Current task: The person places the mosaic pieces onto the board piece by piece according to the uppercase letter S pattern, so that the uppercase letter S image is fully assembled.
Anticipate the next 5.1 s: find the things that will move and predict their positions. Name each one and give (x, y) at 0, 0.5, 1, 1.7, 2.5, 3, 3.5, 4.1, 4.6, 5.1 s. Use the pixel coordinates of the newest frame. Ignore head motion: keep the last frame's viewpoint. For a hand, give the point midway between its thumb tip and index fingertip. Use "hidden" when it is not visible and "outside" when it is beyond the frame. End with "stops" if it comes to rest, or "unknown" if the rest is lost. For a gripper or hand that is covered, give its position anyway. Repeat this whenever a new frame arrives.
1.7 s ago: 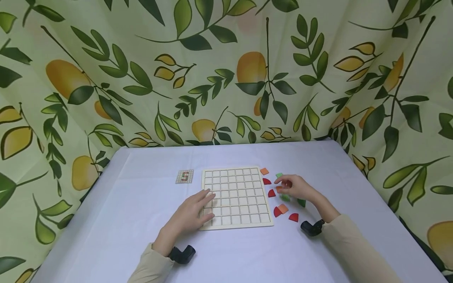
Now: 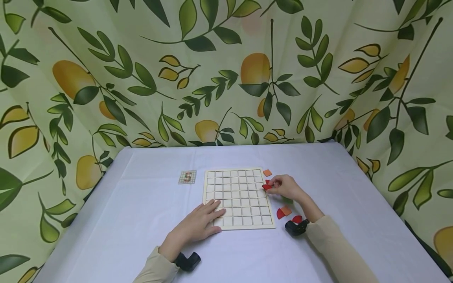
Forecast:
red quarter-circle mosaic piece: (266, 187) (260, 184) (254, 180) (248, 177) (241, 178) stops
right hand: (270, 191) (264, 188) (259, 185) (251, 181) (244, 183) (246, 183) (247, 182) (256, 178) (267, 172) (271, 173)

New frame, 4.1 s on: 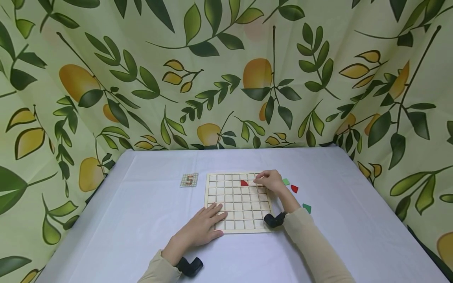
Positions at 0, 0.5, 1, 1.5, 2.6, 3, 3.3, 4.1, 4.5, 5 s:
orange square mosaic piece: (269, 176) (269, 176) (269, 177) (269, 177) (263, 177) (260, 177) (258, 178) (250, 179) (245, 181) (240, 181)
right hand: (258, 181) (269, 176) (272, 176) (273, 178) (268, 179) (264, 179) (262, 180) (254, 182) (250, 182) (244, 183)

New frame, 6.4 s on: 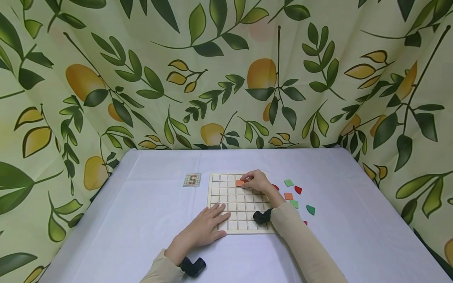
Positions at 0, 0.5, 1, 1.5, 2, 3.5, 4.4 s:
right hand: (243, 185) (245, 183) (250, 182) (256, 183) (266, 187) (300, 189) (303, 192)

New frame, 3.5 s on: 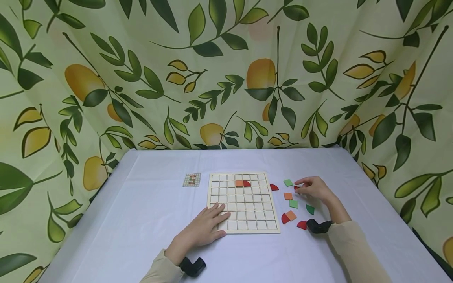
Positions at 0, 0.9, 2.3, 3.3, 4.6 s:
red quarter-circle mosaic piece: (297, 188) (298, 189) (297, 190) (288, 186) (268, 183)
right hand: (299, 189) (303, 192) (301, 194) (291, 189) (272, 184)

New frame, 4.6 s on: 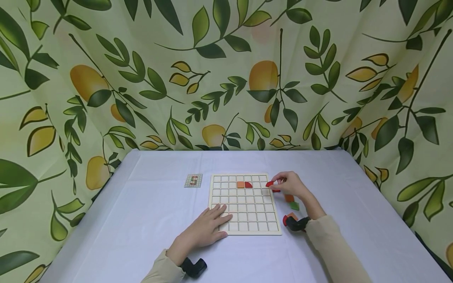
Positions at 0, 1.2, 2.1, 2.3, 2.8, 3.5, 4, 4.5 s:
red quarter-circle mosaic piece: (270, 184) (253, 185) (243, 184) (241, 184) (235, 183) stops
right hand: (274, 186) (257, 187) (246, 187) (243, 187) (237, 186) stops

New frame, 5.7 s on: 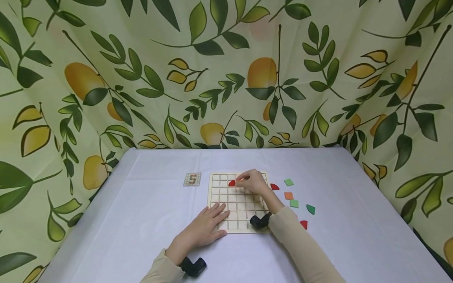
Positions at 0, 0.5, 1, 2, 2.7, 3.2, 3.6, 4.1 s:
right hand: (238, 184) (243, 184) (250, 185) (276, 178) (287, 177) (291, 180) (292, 182) (293, 183)

